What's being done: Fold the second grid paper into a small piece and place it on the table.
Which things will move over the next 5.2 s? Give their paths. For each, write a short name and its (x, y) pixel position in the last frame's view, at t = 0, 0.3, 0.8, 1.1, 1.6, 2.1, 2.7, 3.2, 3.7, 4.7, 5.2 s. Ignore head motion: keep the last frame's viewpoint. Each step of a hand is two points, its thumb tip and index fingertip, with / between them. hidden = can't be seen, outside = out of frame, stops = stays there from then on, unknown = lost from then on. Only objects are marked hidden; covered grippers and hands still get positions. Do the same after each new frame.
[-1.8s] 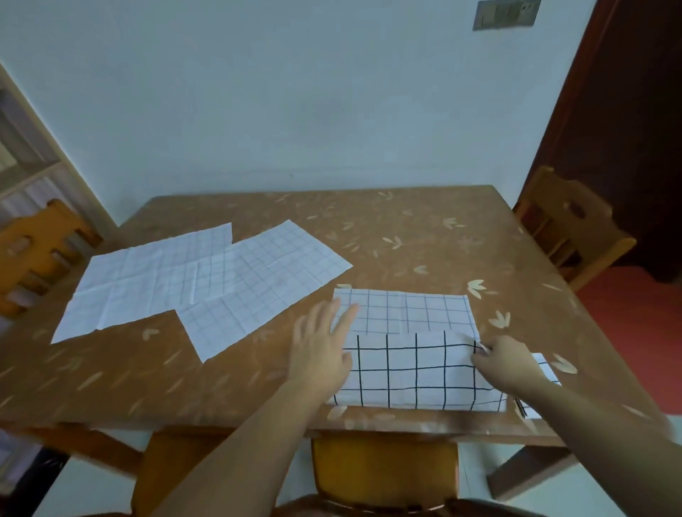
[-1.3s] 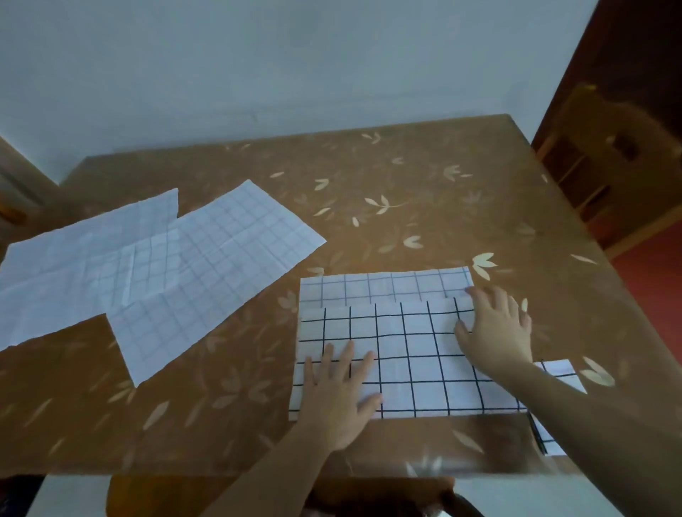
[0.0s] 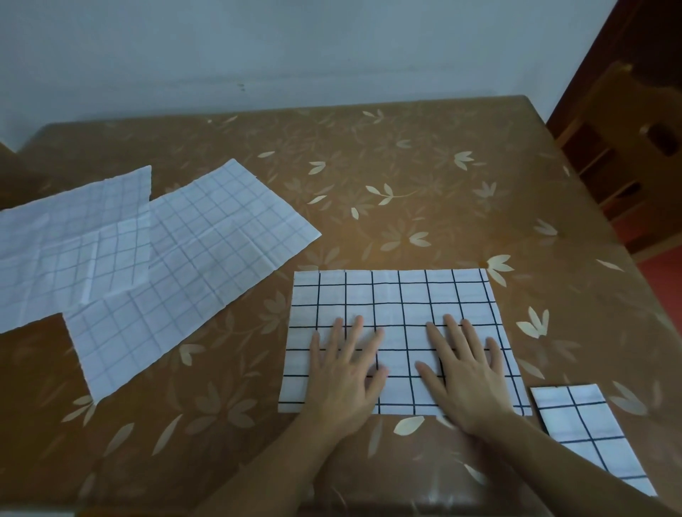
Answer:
white grid paper: (396, 339) (397, 340) (397, 338) (399, 340) (396, 339) (394, 340) (391, 340) (323, 386) (271, 481) (304, 417) (301, 406)
left hand: (384, 364)/(378, 328) (388, 374)/(377, 344) (387, 375)/(376, 345) (331, 369)/(325, 334) (406, 393)/(404, 367) (411, 389)/(409, 347) (436, 441)/(439, 398) (289, 454)/(316, 438) (225, 514)/outside (236, 436)/(225, 451) (227, 428)/(215, 409)
right hand: (422, 360)/(431, 320) (413, 359)/(423, 319) (423, 364)/(424, 334) (422, 367)/(424, 332) (435, 370)/(431, 340) (492, 421)/(479, 390) (449, 416)/(467, 422) (415, 468)/(411, 460) outside (374, 391)/(373, 393) (364, 371)/(359, 371)

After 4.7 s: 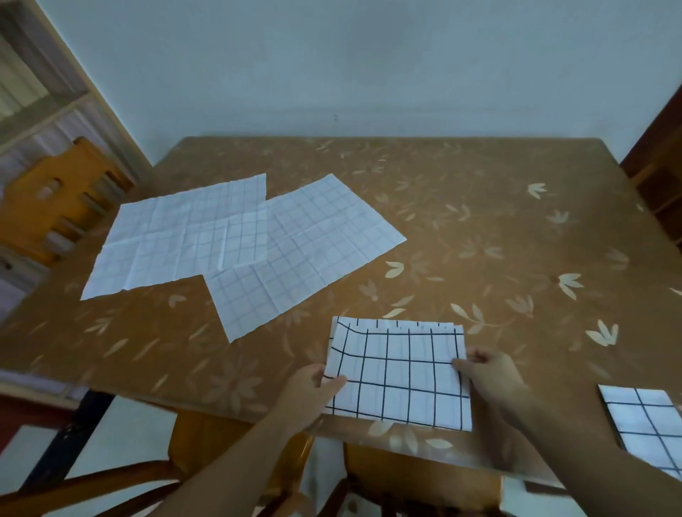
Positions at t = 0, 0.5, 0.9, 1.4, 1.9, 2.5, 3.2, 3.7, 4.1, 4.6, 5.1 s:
white grid paper: (397, 372) (392, 366) (394, 366) (392, 366) (386, 365) (388, 366) (389, 365) (427, 360) (402, 368) (377, 384) (412, 374)
left hand: (345, 376)/(338, 384) (333, 372)/(324, 357) (376, 384)/(376, 350) (375, 384)/(373, 350) (418, 379)/(421, 349) (395, 418)/(395, 415) (405, 413)/(399, 399) (426, 386)/(427, 387) (389, 400)/(399, 388) (344, 415)/(348, 416) (367, 389)/(373, 391)
right hand: (455, 363)/(454, 365) (446, 348)/(442, 346) (449, 344)/(451, 334) (391, 380)/(394, 350) (422, 382)/(426, 358) (420, 382)/(423, 353) (450, 421)/(456, 420) (452, 428)/(447, 375) (454, 419)/(470, 424) (427, 422)/(427, 436) (450, 397)/(443, 402)

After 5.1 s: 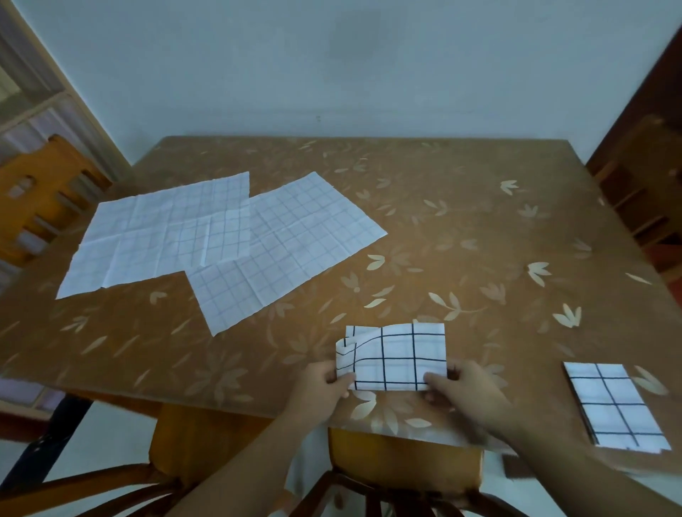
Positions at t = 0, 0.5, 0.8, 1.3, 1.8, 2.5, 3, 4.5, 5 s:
white grid paper: (392, 357) (429, 370) (427, 365) (428, 364) (422, 365) (429, 365) (420, 364) (442, 382) (440, 380)
left hand: (350, 374)/(355, 376) (387, 372)/(382, 359) (384, 365)/(379, 347) (401, 374)/(407, 346) (401, 377)/(404, 350) (417, 360)/(405, 324) (373, 374)/(378, 366) (435, 404)/(429, 392) (414, 379)/(405, 343)
right hand: (428, 377)/(421, 382) (474, 387)/(475, 401) (469, 375)/(473, 387) (470, 356)/(474, 353) (440, 365)/(445, 336) (447, 367)/(453, 341) (440, 364)/(449, 326) (465, 413)/(458, 410) (471, 394)/(472, 401)

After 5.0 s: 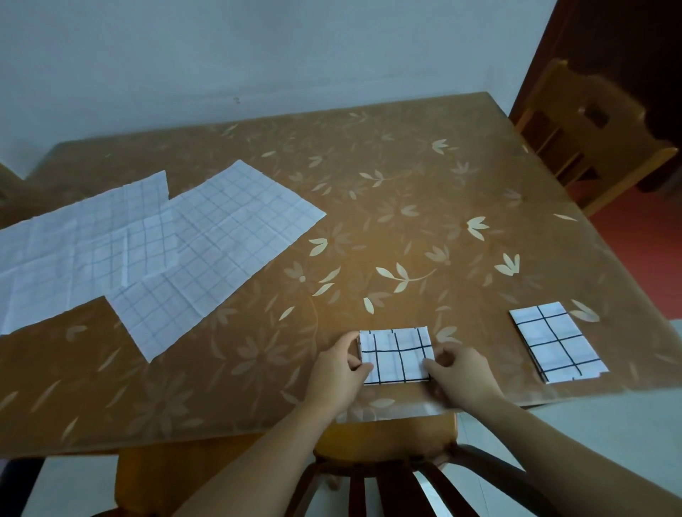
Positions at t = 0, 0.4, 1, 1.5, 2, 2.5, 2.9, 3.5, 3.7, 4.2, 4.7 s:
left hand: (371, 360)/(357, 325) (385, 360)/(389, 334) (390, 368)/(378, 335) (387, 347)/(393, 313) (385, 346)/(386, 335) (384, 348)/(379, 340) (385, 348)/(372, 333) (388, 368)/(383, 351) (384, 375)/(371, 343) (317, 353)/(315, 324) (2, 466)/(14, 416)
right hand: (428, 362)/(430, 369) (425, 356)/(430, 345) (387, 350)/(392, 317) (424, 335)/(431, 313) (417, 336)/(421, 338) (415, 354)/(433, 322) (412, 345)/(404, 334) (417, 348)/(420, 363) (428, 373)/(427, 363) (388, 349)/(392, 339) (156, 425)/(173, 387)

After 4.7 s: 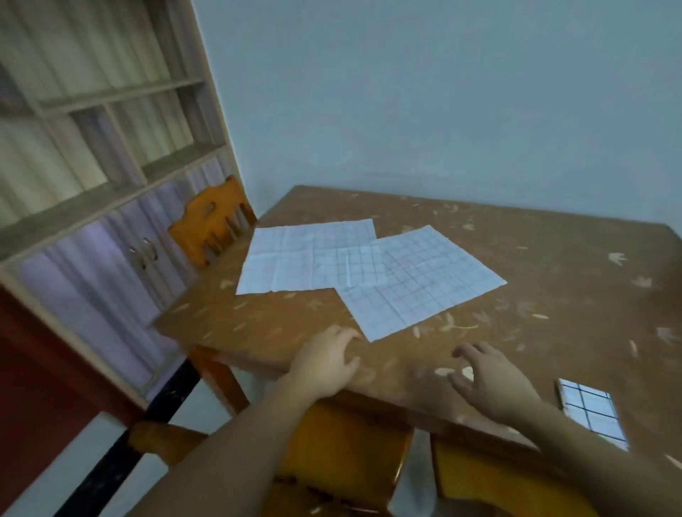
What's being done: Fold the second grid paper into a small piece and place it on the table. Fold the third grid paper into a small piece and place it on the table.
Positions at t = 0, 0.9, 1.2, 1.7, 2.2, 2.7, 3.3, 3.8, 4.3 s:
white grid paper: (312, 256) (312, 256) (312, 256) (310, 260) (295, 264) (266, 293) (268, 301) (262, 297) (253, 285)
left hand: (362, 352)/(362, 329) (212, 285)/(216, 275) (242, 277)/(246, 269) (268, 277)/(271, 257) (254, 281)/(258, 282) (241, 321)/(253, 314) (212, 344)/(235, 321) (211, 316)/(213, 324) (197, 293)/(193, 303)
right hand: (444, 368)/(446, 352) (276, 293)/(294, 280) (282, 281)/(303, 267) (278, 277)/(310, 270) (292, 276)/(292, 280) (262, 328)/(268, 326) (280, 314)/(286, 319) (209, 346)/(251, 327) (240, 331)/(241, 328)

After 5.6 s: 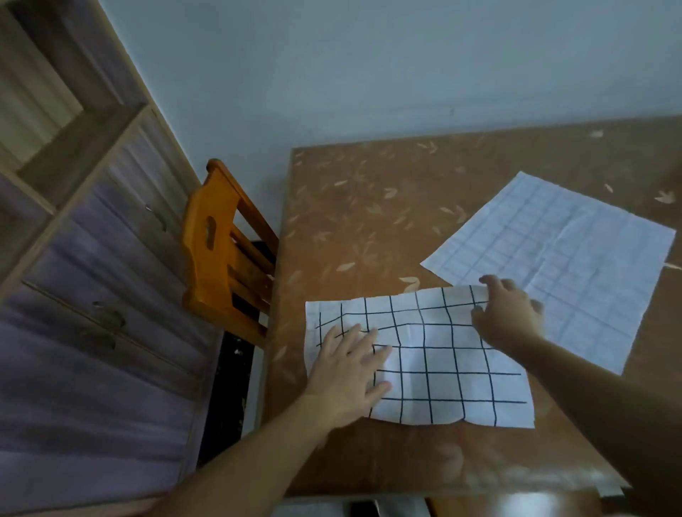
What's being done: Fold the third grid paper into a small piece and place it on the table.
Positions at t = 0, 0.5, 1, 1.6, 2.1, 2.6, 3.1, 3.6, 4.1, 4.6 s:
white grid paper: (418, 355) (411, 355) (409, 352) (401, 339) (405, 353) (406, 361) (402, 364) stops
left hand: (391, 377)/(391, 340) (371, 377)/(373, 342) (318, 403)/(330, 378) (310, 385)/(308, 379) (330, 406)/(333, 409) (343, 416)/(347, 417) (364, 400)/(361, 381) (374, 383)/(368, 340) (384, 386)/(378, 343) (405, 405)/(401, 361)
right hand: (482, 307)/(480, 283) (403, 424)/(398, 392) (394, 416)/(397, 404) (423, 391)/(418, 388) (421, 429)/(413, 413) (427, 434)/(419, 423) (403, 398)/(410, 374) (416, 375)/(439, 339) (421, 387)/(447, 348) (429, 403)/(440, 363)

